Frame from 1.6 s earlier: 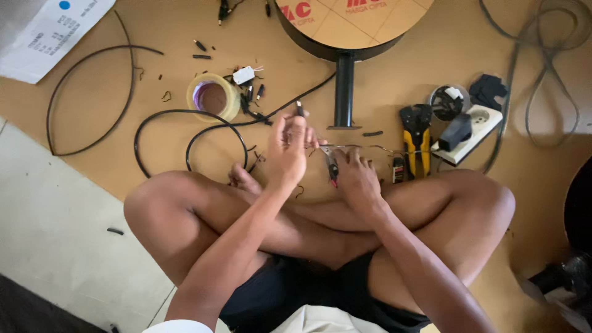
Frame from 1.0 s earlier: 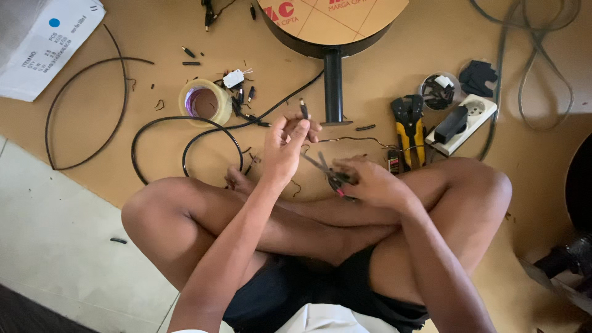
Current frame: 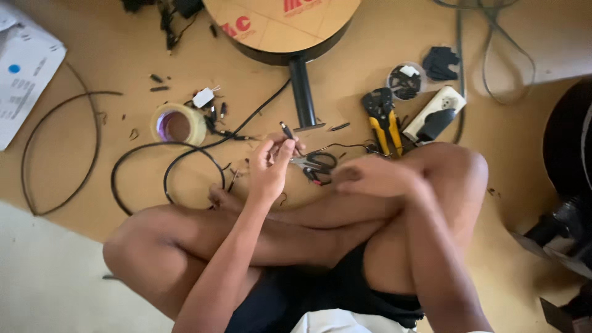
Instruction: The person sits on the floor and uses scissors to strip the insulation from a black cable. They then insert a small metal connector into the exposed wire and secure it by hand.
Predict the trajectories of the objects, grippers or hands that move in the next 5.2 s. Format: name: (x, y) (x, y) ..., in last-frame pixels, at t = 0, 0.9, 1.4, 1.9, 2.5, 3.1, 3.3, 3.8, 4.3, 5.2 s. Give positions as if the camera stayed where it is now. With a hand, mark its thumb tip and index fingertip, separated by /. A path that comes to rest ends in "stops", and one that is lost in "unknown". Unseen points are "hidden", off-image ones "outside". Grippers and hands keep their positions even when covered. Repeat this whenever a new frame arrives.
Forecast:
scissors with black and pink handles: (313, 165) (313, 165) (313, 165) (313, 165) (313, 165) (299, 162) (303, 160) (326, 183) (330, 229) (300, 156)
black power adapter: (435, 126) (428, 128) (427, 128) (351, 162) (282, 198) (280, 189) stops
thin black adapter cable: (295, 146) (302, 150) (298, 152) (270, 139) (248, 131) (250, 129) (245, 126) (253, 129) (243, 148) (267, 133)
left hand: (294, 142)/(299, 140) (299, 142)/(303, 142) (297, 143)/(301, 144) (270, 139)/(274, 137) (252, 136)/(249, 126) (258, 130)/(258, 120) (251, 128)/(252, 118) (255, 135)/(257, 134) (239, 154)/(246, 152) (273, 134)/(276, 135)
right hand: (344, 186)/(333, 172) (432, 113)/(448, 108) (440, 110)/(433, 111) (352, 144)/(346, 138) (287, 190)/(290, 182) (321, 173)/(315, 152) (321, 177)/(312, 155) (330, 206)/(329, 176) (335, 257)/(331, 217) (304, 144)/(294, 153)

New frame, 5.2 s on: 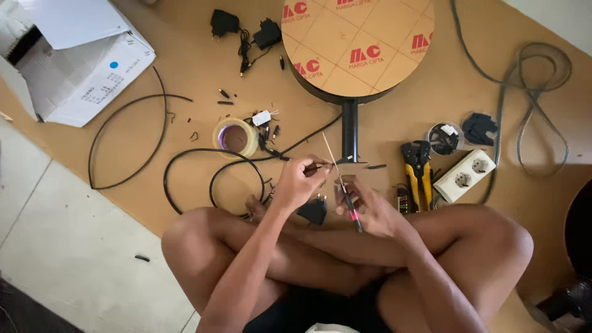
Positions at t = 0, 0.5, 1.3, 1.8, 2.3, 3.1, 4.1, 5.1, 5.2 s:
scissors with black and pink handles: (344, 190) (341, 194) (339, 197) (338, 199) (335, 197) (334, 189) (345, 179) stops
thin black adapter cable: (324, 166) (322, 172) (320, 173) (319, 173) (315, 172) (305, 164) (320, 157) (323, 160) (327, 164)
left hand: (329, 168)/(331, 169) (327, 176)/(331, 173) (327, 176)/(331, 174) (326, 177)/(330, 176) (324, 175)/(330, 172) (298, 167)/(312, 164) (316, 164)/(320, 162) (321, 167)/(319, 165) (325, 170)/(325, 168)
right hand: (352, 181)/(337, 184) (337, 213)/(332, 191) (338, 208)/(332, 193) (336, 209)/(334, 197) (336, 209)/(332, 194) (350, 206)/(351, 178) (331, 201)/(346, 192) (343, 199)/(339, 189) (342, 197)/(344, 188)

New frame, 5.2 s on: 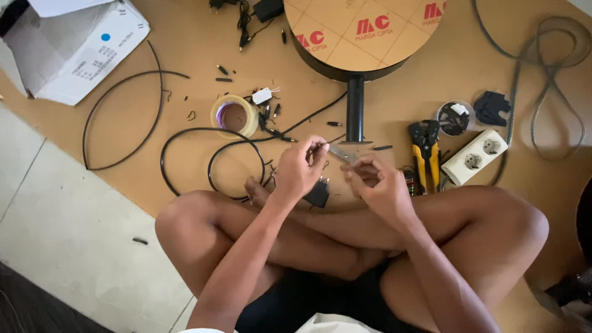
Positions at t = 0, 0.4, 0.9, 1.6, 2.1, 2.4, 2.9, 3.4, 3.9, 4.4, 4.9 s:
thin black adapter cable: (329, 142) (338, 154) (338, 156) (341, 154) (336, 153) (343, 158) (346, 161) (338, 153) stops
small metal cutter blade: (352, 166) (356, 153) (352, 151) (352, 149) (344, 152) (357, 150) (356, 150) (361, 176) (361, 179) stops
left hand: (327, 149)/(326, 147) (337, 158)/(338, 154) (336, 158)/(338, 156) (339, 155)/(340, 156) (334, 153)/(330, 151) (341, 159)/(341, 158) (347, 165)/(345, 163) (336, 158)/(335, 157) stops
right hand: (344, 177)/(347, 168) (354, 162)/(354, 164) (358, 160)/(359, 159) (362, 158)/(361, 158) (359, 161)/(361, 158) (361, 157)/(364, 153) (361, 159)/(366, 156) (351, 168)/(354, 166) (351, 169)/(353, 171) stops

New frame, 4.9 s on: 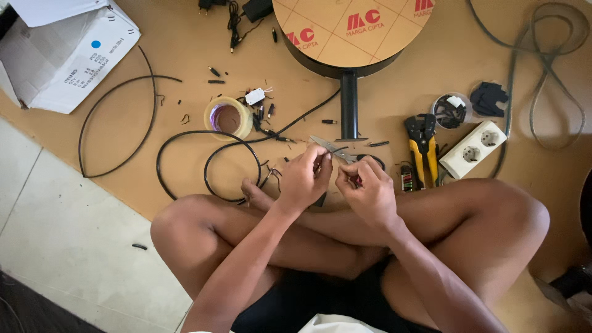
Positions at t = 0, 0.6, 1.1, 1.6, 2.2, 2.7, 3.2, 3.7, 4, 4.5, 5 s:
thin black adapter cable: (331, 152) (333, 155) (333, 156) (331, 152) (329, 155) (330, 158) (330, 158) (332, 165) (329, 164) (320, 154) (319, 147)
small metal cutter blade: (352, 180) hidden hidden hidden hidden hidden hidden (354, 173) (357, 170) (347, 176) (335, 183)
left hand: (329, 158)/(326, 157) (331, 161)/(331, 162) (331, 161)/(329, 166) (330, 159)/(328, 163) (324, 157)/(327, 167) (324, 157)/(324, 176) (325, 160)/(327, 172) (327, 165)/(324, 177) (325, 164)/(321, 177) (315, 154)/(319, 164) (315, 150)/(322, 155)
right hand: (344, 170)/(346, 171) (345, 169)/(345, 173) (344, 168)/(346, 173) (344, 171)/(346, 173) (340, 173)/(341, 174) (339, 171)/(341, 174) (341, 167)/(344, 173) (347, 164)/(348, 170) (344, 164)/(348, 164) (340, 183)/(350, 188) (335, 169)/(334, 164)

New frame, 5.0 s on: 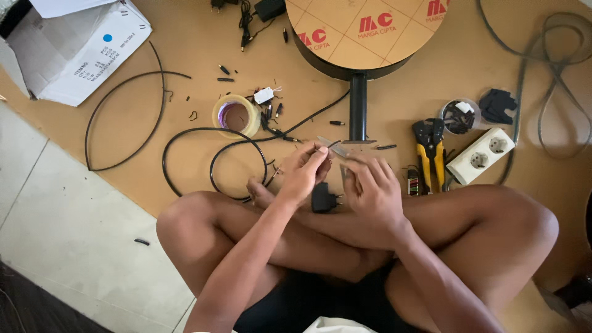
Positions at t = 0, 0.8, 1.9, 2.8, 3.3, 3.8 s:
thin black adapter cable: (329, 147) (342, 166) (345, 162) (343, 161) (349, 163) (347, 166)
left hand: (326, 150)/(332, 156) (340, 166)/(349, 168) (348, 161)/(347, 165) (340, 160)/(344, 157) (350, 168)/(353, 175) (346, 170)/(354, 170)
right hand: (344, 170)/(344, 164) (348, 168)/(348, 149) (350, 165)/(350, 160) (356, 161)/(352, 157) (360, 157)/(360, 155) (345, 165)/(346, 143)

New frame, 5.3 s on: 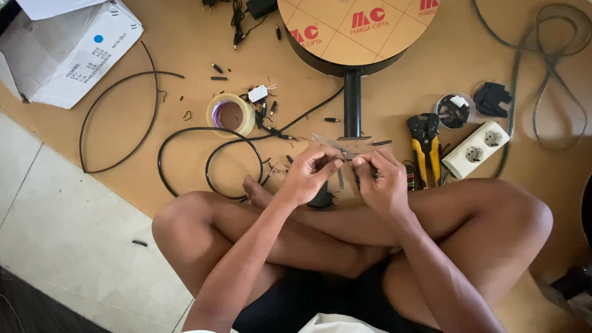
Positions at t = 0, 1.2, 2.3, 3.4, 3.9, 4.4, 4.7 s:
thin black adapter cable: (345, 160) (339, 166) (332, 155) (343, 163) (342, 167) stops
left hand: (340, 160)/(344, 158) (334, 166)/(341, 174) (326, 155)/(332, 157) (348, 166)/(350, 165) (345, 169)/(347, 168) (348, 170)/(351, 167) (349, 172)/(352, 170)
right hand: (355, 157)/(355, 162) (340, 167)/(342, 165) (343, 165)/(341, 156) (351, 163)/(351, 161) (355, 173)/(355, 170) stops

